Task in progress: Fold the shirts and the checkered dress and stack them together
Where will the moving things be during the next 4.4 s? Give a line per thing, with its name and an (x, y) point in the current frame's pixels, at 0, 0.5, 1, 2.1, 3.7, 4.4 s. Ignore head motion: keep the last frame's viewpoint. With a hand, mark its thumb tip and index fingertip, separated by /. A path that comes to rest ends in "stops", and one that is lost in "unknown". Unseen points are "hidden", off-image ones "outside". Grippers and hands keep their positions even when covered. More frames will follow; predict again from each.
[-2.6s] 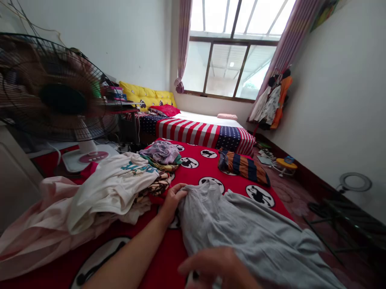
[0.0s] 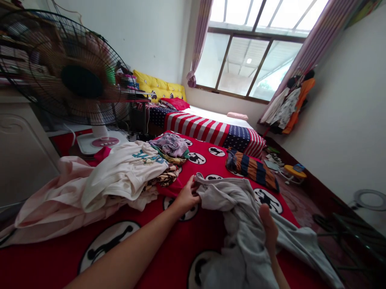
grey T-shirt: (244, 225) (246, 211) hidden (223, 201) (224, 197) (214, 209)
right hand: (259, 202)/(240, 203) (275, 202)/(266, 200) unknown

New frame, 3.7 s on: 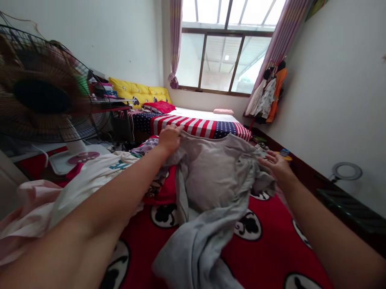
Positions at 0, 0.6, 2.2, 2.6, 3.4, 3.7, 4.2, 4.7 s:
grey T-shirt: (211, 197) (200, 211) (207, 222) (207, 223) (211, 223) (217, 212) (220, 208) (219, 208)
left hand: (183, 138)/(183, 133) (185, 246)/(180, 239) (138, 229)/(142, 233) (136, 279)/(161, 267) (180, 236)/(188, 230) (219, 209)/(215, 192) (221, 215)/(218, 194) (221, 214)/(220, 198)
right hand: (259, 160)/(263, 155) (210, 240)/(202, 235) outside/(290, 265) outside/(255, 262) (276, 278)/(266, 267) (247, 190)/(252, 187) (253, 178)/(252, 176) (254, 174)/(251, 170)

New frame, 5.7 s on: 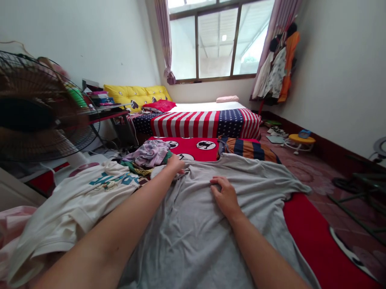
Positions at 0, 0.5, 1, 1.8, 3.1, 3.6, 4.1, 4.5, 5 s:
grey T-shirt: (208, 217) (213, 207) (214, 205) (219, 195) (216, 234) (216, 242) (214, 254) (215, 249) (210, 242)
right hand: (213, 186)/(210, 183) (214, 184)/(212, 179) (223, 174)/(224, 171) (255, 144)/(255, 145) (301, 238)/(294, 233) (298, 267)/(288, 260) (303, 272)/(309, 278) outside outside

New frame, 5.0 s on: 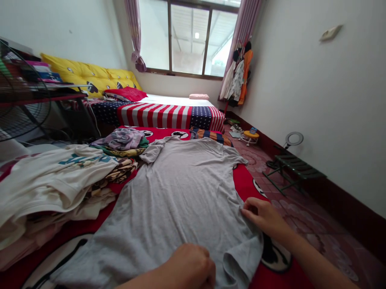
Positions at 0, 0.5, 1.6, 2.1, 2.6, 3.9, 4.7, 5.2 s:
left hand: (203, 285)/(207, 288) (213, 202)/(212, 181) (216, 213)/(220, 194) (182, 179)/(184, 169) (190, 184)/(183, 171) (189, 183)/(184, 171) (166, 156)/(161, 143) (144, 125)/(143, 125)
right hand: (244, 209)/(248, 214) (253, 219)/(256, 224) (211, 163)/(217, 156) (211, 168)/(215, 159) (232, 192)/(238, 179) (196, 172)/(196, 162) (195, 173)/(195, 168) (196, 173)/(194, 168)

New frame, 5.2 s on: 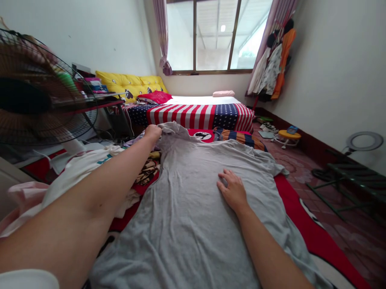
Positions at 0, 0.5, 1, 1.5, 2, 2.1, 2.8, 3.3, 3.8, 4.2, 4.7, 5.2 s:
grey T-shirt: (208, 197) (208, 198) (207, 204) (208, 205) (206, 197) (205, 199) (220, 200) (217, 203) (221, 204) (221, 203) (222, 193) (223, 192)
left hand: (167, 128)/(166, 128) (194, 125)/(196, 128) (164, 198)/(169, 182) (128, 242)/(128, 240) (139, 254)/(147, 233) (142, 254)/(149, 229) outside/(207, 263) outside/(165, 286) outside (183, 182)/(184, 175) (184, 177)/(180, 181) (178, 177)/(176, 179)
right hand: (219, 181)/(218, 175) (219, 182)/(218, 176) (218, 182)/(218, 175) (216, 164)/(222, 160) (207, 144)/(209, 145) (205, 138)/(206, 139) (226, 145)/(226, 143) (212, 203)/(202, 199) (211, 225)/(203, 229) (214, 232)/(205, 236) (212, 173)/(215, 176) (218, 168)/(218, 172)

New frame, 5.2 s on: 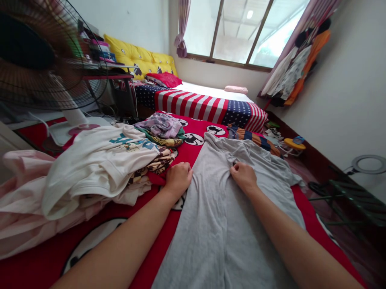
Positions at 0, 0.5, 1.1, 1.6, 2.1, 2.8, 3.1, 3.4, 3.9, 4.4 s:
grey T-shirt: (238, 194) (241, 201) (243, 203) (243, 206) (245, 212) (246, 214) (246, 214) (247, 215) (246, 213) (246, 212)
left hand: (192, 170)/(189, 173) (196, 179)/(192, 179) (189, 194)/(184, 198) (185, 226)/(177, 230) (181, 232)/(180, 228) outside outside outside (173, 239)/(164, 248) (183, 230)/(180, 230)
right hand: (234, 168)/(233, 172) (228, 181)/(233, 188) (232, 199)/(233, 204) (226, 228)/(226, 229) (234, 239)/(233, 238) (218, 266)/(214, 261) (224, 265)/(222, 268) (244, 283)/outside outside outside

